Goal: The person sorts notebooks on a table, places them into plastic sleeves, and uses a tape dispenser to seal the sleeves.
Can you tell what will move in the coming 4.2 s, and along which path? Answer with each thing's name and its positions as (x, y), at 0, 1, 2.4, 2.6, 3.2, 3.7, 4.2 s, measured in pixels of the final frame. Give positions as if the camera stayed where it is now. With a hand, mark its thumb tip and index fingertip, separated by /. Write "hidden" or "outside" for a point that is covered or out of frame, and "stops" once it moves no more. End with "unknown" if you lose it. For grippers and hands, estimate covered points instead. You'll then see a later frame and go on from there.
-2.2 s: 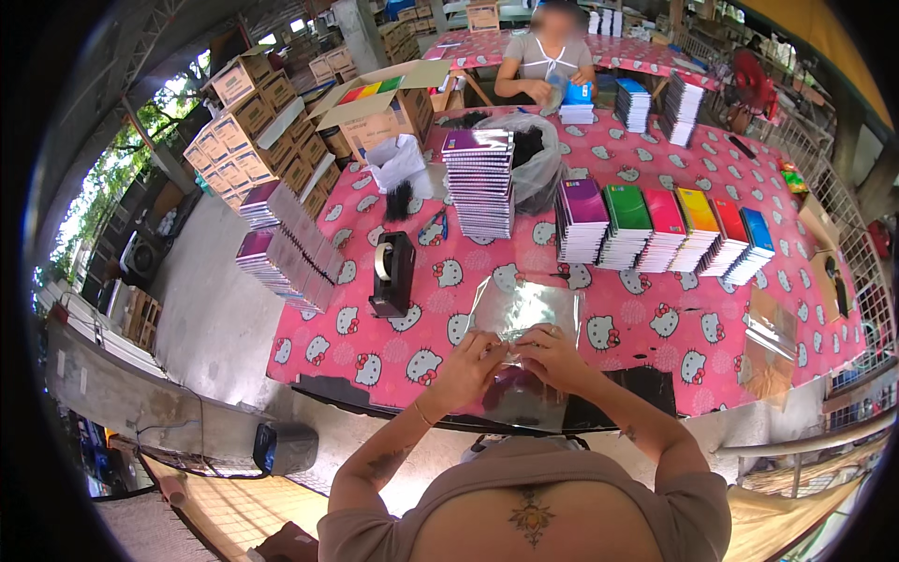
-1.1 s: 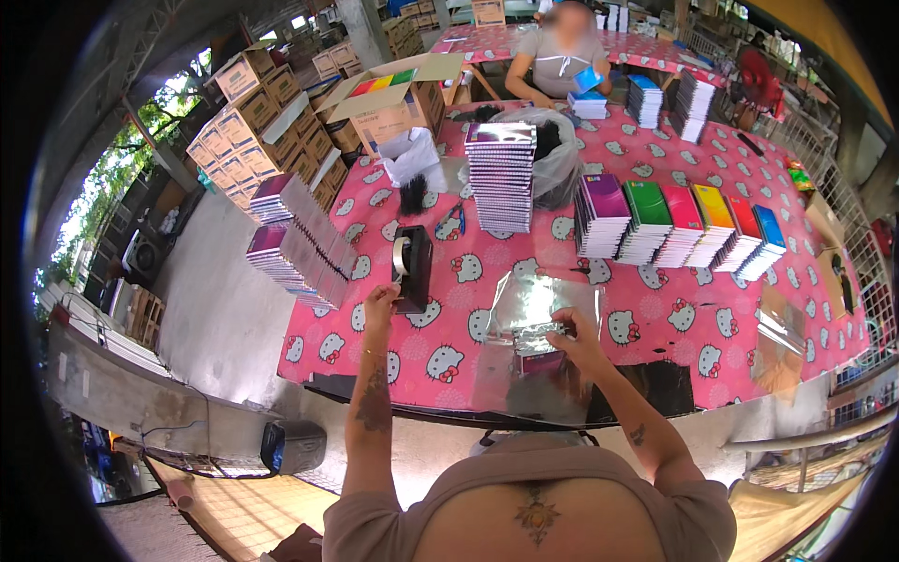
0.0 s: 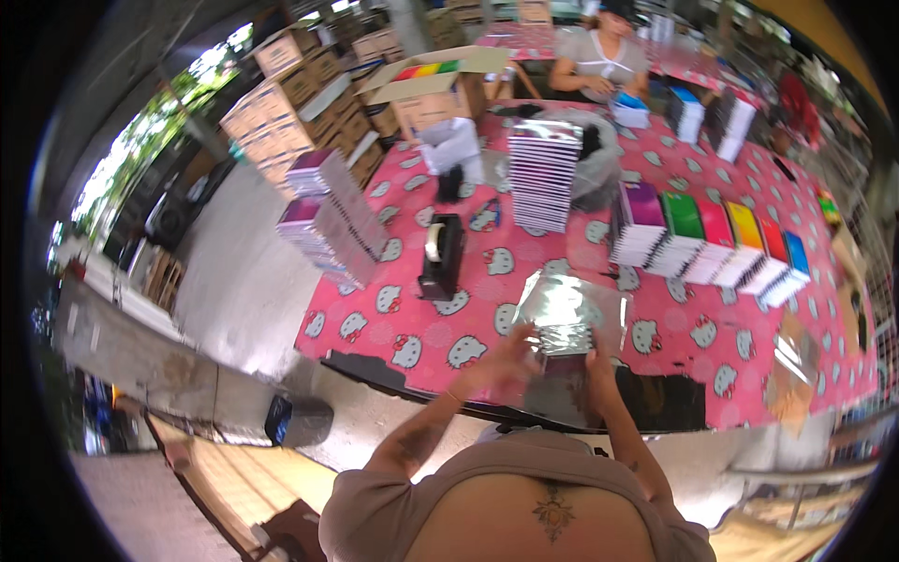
wrapped purple notebook pack: (565, 351) (306, 216) (298, 198) stops
blue spiral notebook: (796, 253) (796, 253) (712, 360) (724, 359) (735, 337) stops
red spiral notebook: (773, 239) (773, 239) (712, 363) (717, 376) (727, 367) hidden hidden
yellow spiral notebook: (743, 226) (743, 226) (743, 226) (743, 226) (752, 246) (711, 367) (718, 368)
green spiral notebook: (681, 216) (681, 216) (681, 216) (681, 216) (705, 224) (692, 375) (691, 374)
left hand: (542, 361)/(539, 332) (344, 219)/(326, 212) (705, 326)/(684, 326) (719, 347)/(694, 345) (699, 256)/(699, 230) (694, 328)/(678, 346) (717, 250)/(722, 239)
right hand: (580, 347)/(584, 323) (690, 356)/(706, 339) (698, 385)/(695, 376) (706, 383)/(707, 372) (758, 275)/(761, 264) (704, 392)/(701, 380) (773, 268)/(776, 253)

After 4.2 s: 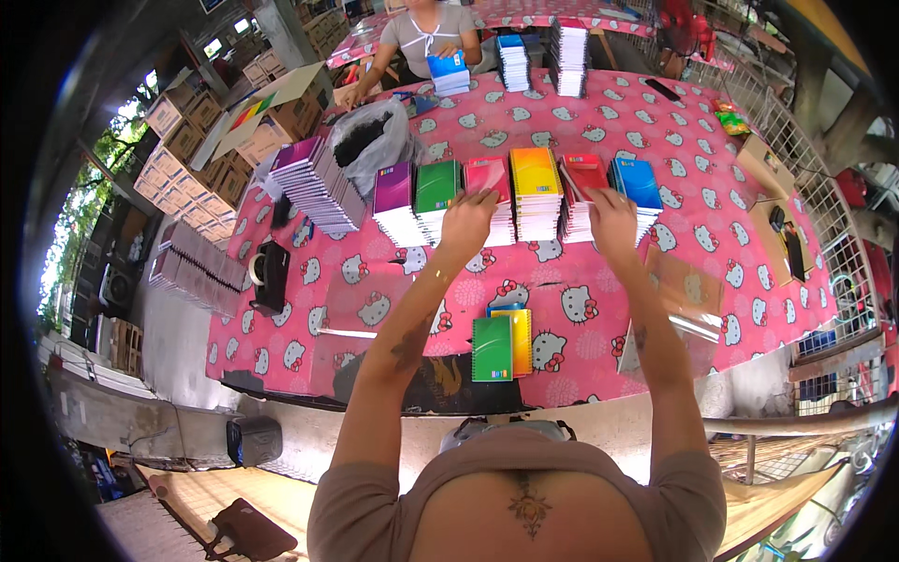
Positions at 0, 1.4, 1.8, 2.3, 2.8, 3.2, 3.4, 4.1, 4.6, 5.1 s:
stack of assorted spiral notebooks: hidden hidden hidden (499, 342) (363, 367) (344, 353) (347, 355) (343, 359) (361, 329) (363, 329)
pink spiral notebook: (485, 177) (497, 369) (497, 369) hidden hidden hidden hidden hidden hidden hidden
yellow spiral notebook: (534, 171) (538, 339) (540, 331) hidden hidden hidden hidden hidden hidden hidden
green spiral notebook: (437, 185) (437, 185) (511, 333) hidden hidden hidden hidden hidden hidden hidden
purple spiral notebook: (393, 187) (393, 187) (446, 211) (502, 336) hidden hidden hidden hidden hidden hidden
left hand: (491, 207)/(496, 193) (407, 206)/(381, 203) (437, 220)/(434, 204) (485, 342)/(485, 326) (370, 390)/(351, 351) (360, 371)/(339, 328) (362, 376)/(349, 328) (360, 389)/(342, 329) (344, 301)/(351, 320) (340, 304)/(344, 326)
right hand: (594, 207)/(591, 187) (557, 314)/(562, 288) (537, 329)/(553, 316) (500, 333)/(504, 326) (390, 341)/(389, 330) (346, 377)/(366, 328) (345, 370)/(363, 328) (357, 371)/(368, 335) (406, 366)/(414, 318) (392, 335)/(405, 320)

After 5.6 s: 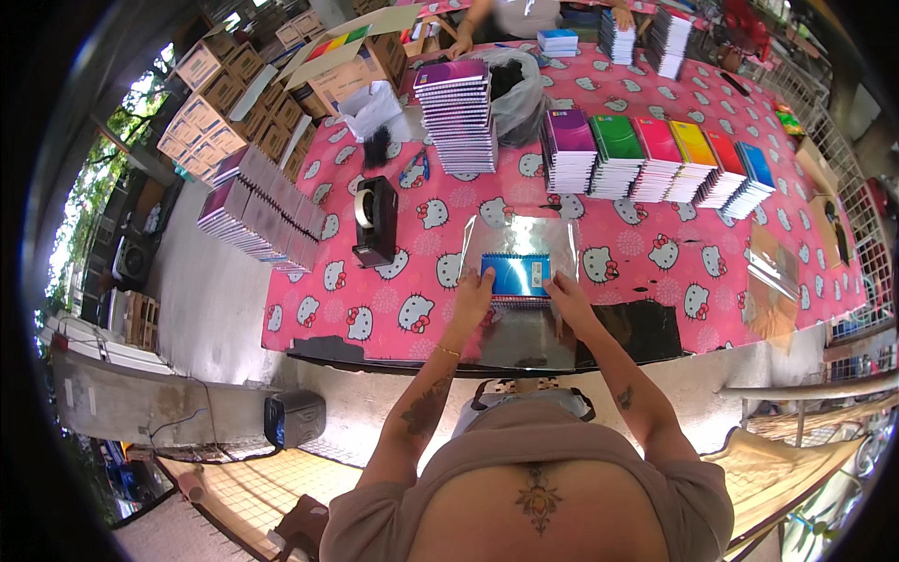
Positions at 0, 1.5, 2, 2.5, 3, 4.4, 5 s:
left hand: (492, 269)/(481, 274) (470, 337)/(474, 328) (464, 317)/(469, 315) (474, 253)/(479, 266) (495, 228)/(492, 225) (512, 282)/(516, 274) (454, 289)/(442, 269)
right hand: (543, 283)/(552, 274) (540, 344)/(540, 337) (553, 323)/(558, 316) (499, 328)/(501, 296) (501, 325)/(500, 297) (514, 311)/(519, 281) (534, 303)/(532, 279)

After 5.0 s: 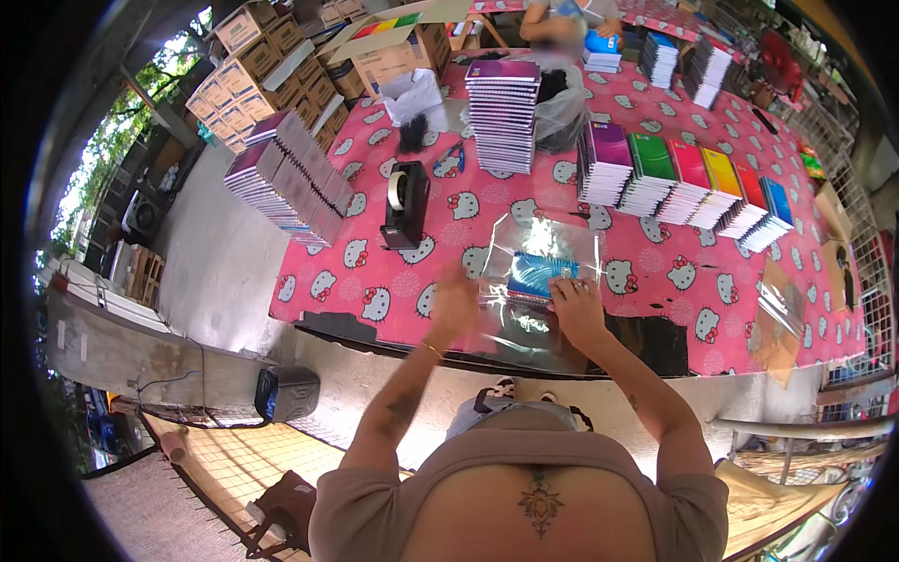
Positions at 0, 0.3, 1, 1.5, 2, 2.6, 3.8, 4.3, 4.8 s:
clear plastic sleeve: (539, 288) (535, 285) (540, 285) (543, 287) (544, 281) (533, 276) (539, 269) (541, 267) (536, 280)
left hand: (477, 282)/(468, 261) (416, 227)/(391, 218) (415, 232)/(414, 236) (542, 281)/(520, 288) (555, 301)/(554, 283) (418, 223)/(410, 215) (510, 258)/(520, 253) (537, 254)/(530, 216) (526, 292)/(534, 269)
right hand: (554, 306)/(555, 282) (556, 308)/(557, 284) (557, 309)/(557, 286) (550, 313)/(552, 290) (543, 254)/(544, 245) (554, 267)/(548, 242) (558, 297)/(571, 254) (550, 284)/(546, 257) (548, 294)/(541, 274)

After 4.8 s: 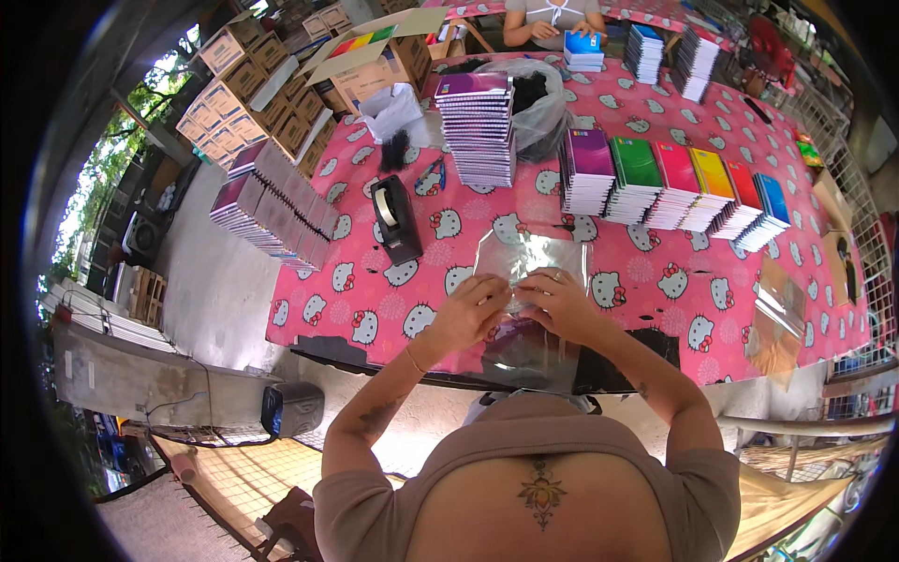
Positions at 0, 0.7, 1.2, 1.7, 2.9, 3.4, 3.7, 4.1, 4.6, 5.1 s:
stack of assorted spiral notebooks: (514, 309) (514, 303) (513, 302) (512, 300) (525, 308) (525, 319) (524, 319) (521, 319) (534, 315) (534, 320)
clear plastic sleeve: (514, 302) (513, 294) (513, 296) (512, 296) (525, 308) (520, 315) (518, 315) (514, 312) (532, 309) (535, 314)
left hand: (505, 315)/(512, 292) (487, 269)/(485, 269) (392, 244)/(397, 249) (496, 282)/(490, 268) (509, 321)/(493, 291) (382, 244)/(380, 243) (397, 253)/(400, 252) (479, 297)/(484, 286) (514, 302)/(523, 295) (544, 292)/(536, 239)
right hand: (528, 315)/(519, 295) (523, 296)/(531, 266) (524, 291)/(532, 270) (523, 293)/(532, 269) (535, 318)/(540, 289) (526, 316)/(528, 290) (512, 324)/(516, 296) (501, 327)/(506, 299) (550, 346)/(567, 309) (534, 344)/(536, 314)

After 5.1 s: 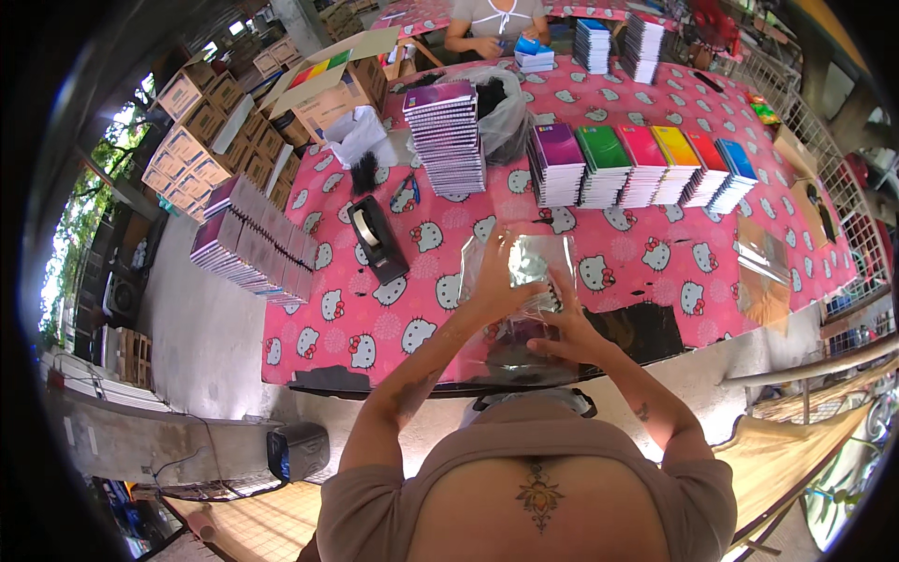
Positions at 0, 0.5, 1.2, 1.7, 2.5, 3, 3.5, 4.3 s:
stack of assorted spiral notebooks: (531, 312) (539, 312) (543, 295) (545, 298) (533, 304) (527, 301) stops
clear plastic sleeve: (531, 306) (539, 309) (543, 292) (544, 294) (532, 300) (526, 297) stops
left hand: (536, 283)/(520, 233) (517, 320)/(520, 286) (526, 296)/(523, 289) (529, 293)/(523, 288) (520, 307)/(518, 295) (419, 266)/(405, 255) (376, 277)/(377, 278) (500, 280)/(513, 267)
right hand: (536, 335)/(532, 306) (542, 317)/(528, 288) (538, 306)/(540, 278) (535, 306)/(531, 277) (535, 311)/(530, 291) (536, 300)/(529, 287) (536, 300)/(531, 270) (550, 292)/(548, 266)

